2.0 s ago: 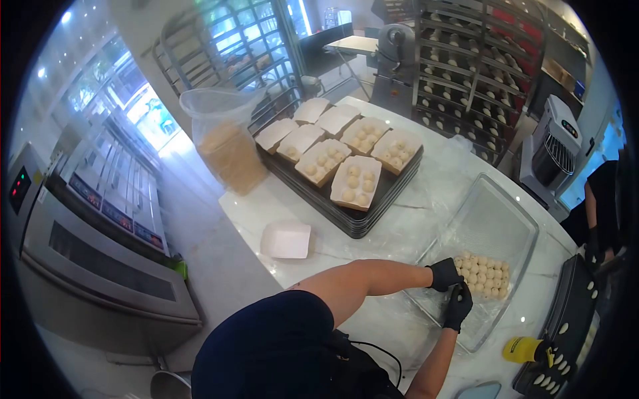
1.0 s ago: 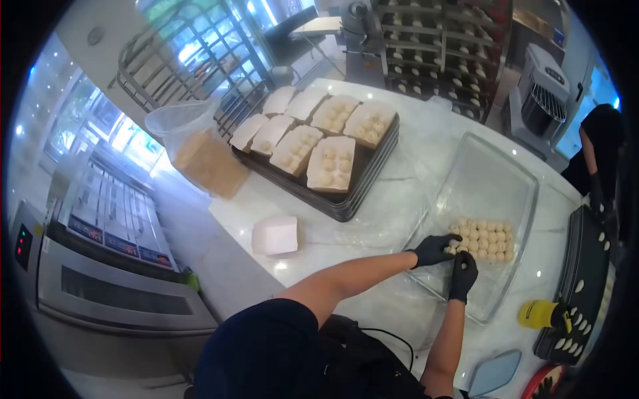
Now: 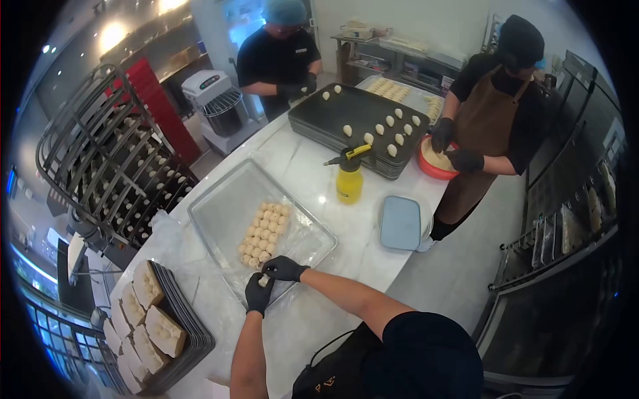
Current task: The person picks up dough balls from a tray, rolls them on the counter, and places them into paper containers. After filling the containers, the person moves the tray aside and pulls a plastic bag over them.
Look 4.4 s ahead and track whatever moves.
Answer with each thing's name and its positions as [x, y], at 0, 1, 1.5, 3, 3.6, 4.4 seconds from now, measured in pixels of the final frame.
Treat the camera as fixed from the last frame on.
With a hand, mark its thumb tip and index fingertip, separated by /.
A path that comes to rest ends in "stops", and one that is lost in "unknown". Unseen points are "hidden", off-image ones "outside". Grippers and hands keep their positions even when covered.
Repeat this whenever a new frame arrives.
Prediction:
left hand: [270, 279]/[261, 275] [257, 369]/[248, 364] [278, 364]/[273, 356] [275, 354]/[273, 349] [272, 377]/[270, 371] [273, 371]/[265, 364]
right hand: [266, 272]/[264, 269] [293, 315]/[285, 305] [294, 328]/[289, 320] [291, 329]/[285, 321] [311, 329]/[307, 321] [303, 334]/[298, 327]

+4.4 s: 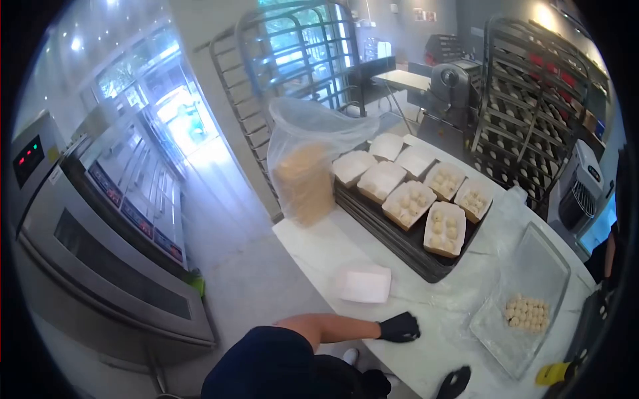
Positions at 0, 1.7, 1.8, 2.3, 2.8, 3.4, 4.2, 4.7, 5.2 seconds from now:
small dough ball: hidden hidden hidden [394, 343] [371, 185] hidden hidden hidden hidden
small dough ball: hidden hidden hidden [452, 380] [432, 236] hidden hidden hidden hidden

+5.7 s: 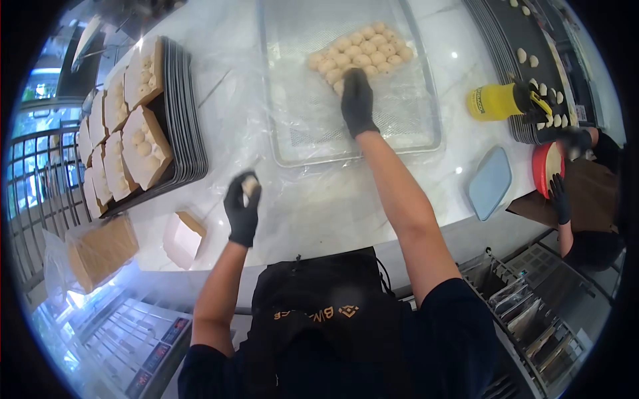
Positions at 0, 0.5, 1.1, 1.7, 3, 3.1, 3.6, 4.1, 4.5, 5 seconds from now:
left hand: [257, 186]/[249, 174] [262, 217]/[258, 202] [257, 245]/[260, 235] [274, 231]/[272, 224] [266, 244]/[268, 237] [256, 223]/[256, 215] [273, 226]/[271, 217] [273, 238]/[272, 233] [266, 240]/[268, 236] [257, 226]/[258, 223]
right hand: [344, 86]/[347, 79] [312, 205]/[314, 195] [320, 224]/[322, 216] [305, 212]/[309, 207] [311, 230]/[311, 221] [321, 215]/[323, 206] [298, 213]/[300, 204] [301, 234]/[302, 225] [302, 234]/[302, 227] [302, 211]/[304, 203]

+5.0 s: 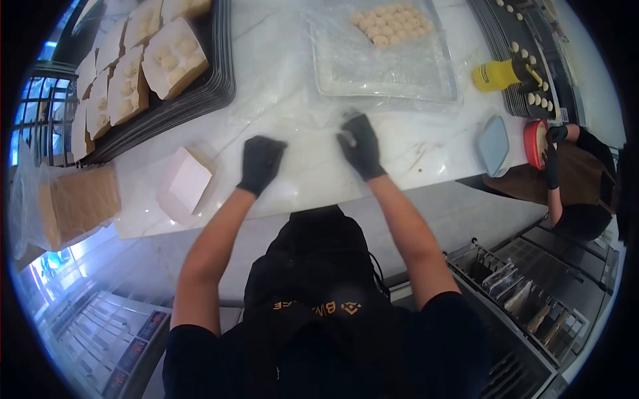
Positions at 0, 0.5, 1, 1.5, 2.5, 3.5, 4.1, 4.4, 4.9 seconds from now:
small dough ball: hidden hidden [282, 186] [266, 174] hidden hidden hidden hidden hidden
small dough ball: hidden hidden [347, 160] [335, 145] hidden hidden hidden hidden hidden
small dough ball: hidden hidden hidden hidden hidden hidden [377, 39] [388, 37] [389, 41]
left hand: [282, 164]/[283, 161] [303, 173]/[302, 168] [290, 194]/[289, 175] [273, 182]/[261, 154] [96, 98]/[90, 93] [107, 98]/[104, 84] [368, 35]/[381, 22] [378, 37]/[384, 25] [381, 31]/[380, 33]
right hand: [337, 146]/[341, 135] [331, 162]/[333, 152] [355, 172]/[367, 146] [335, 153]/[335, 131] [105, 87]/[100, 89] [149, 68]/[144, 60] [370, 40]/[381, 35] [387, 40]/[394, 39] [389, 44]/[392, 33]

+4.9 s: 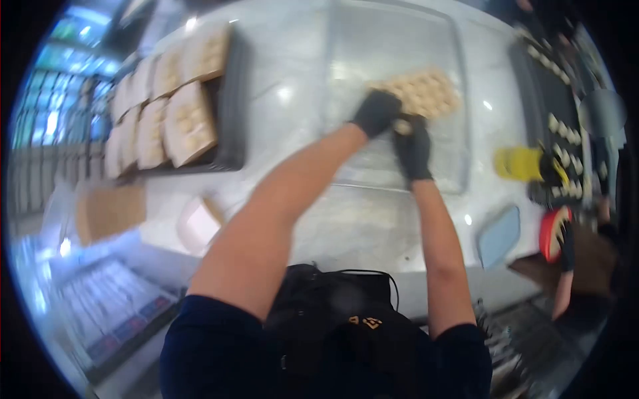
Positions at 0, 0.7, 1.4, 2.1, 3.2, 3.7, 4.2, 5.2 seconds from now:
small dough ball: hidden [359, 127] [274, 243] hidden hidden hidden hidden hidden
small dough ball: [401, 127] [406, 112] hidden hidden hidden hidden hidden hidden
left hand: [396, 111]/[396, 112] [368, 124]/[375, 116] [282, 247]/[281, 244] [280, 238]/[279, 221] [302, 252]/[302, 244] [283, 256]/[285, 252] [280, 232]/[279, 224] [293, 262]/[300, 255]
right hand: [401, 129]/[406, 116] [403, 110]/[415, 93] [342, 233]/[344, 224] [383, 225]/[390, 209] [337, 242]/[333, 231] [357, 241]/[361, 229] [354, 213]/[357, 206] [352, 239]/[351, 229]

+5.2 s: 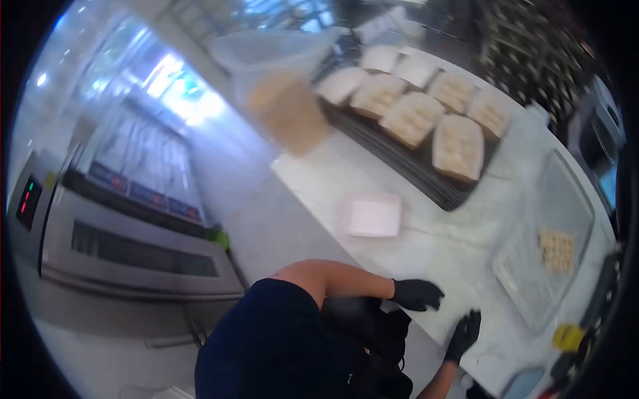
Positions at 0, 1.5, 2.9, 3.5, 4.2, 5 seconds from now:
small dough ball: hidden hidden [425, 298] [431, 252] [409, 69] hidden
small dough ball: hidden hidden [476, 325] [471, 316] [416, 71] hidden
left hand: [425, 308]/[438, 306] [439, 302]/[446, 298] [420, 304]/[429, 292] [429, 261]/[440, 243] [408, 72]/[411, 65] [405, 78]/[408, 78]
right hand: [463, 321]/[469, 314] [463, 309]/[473, 303] [472, 331]/[493, 321] [465, 319]/[475, 311] [413, 75]/[415, 70] [517, 145]/[521, 139]

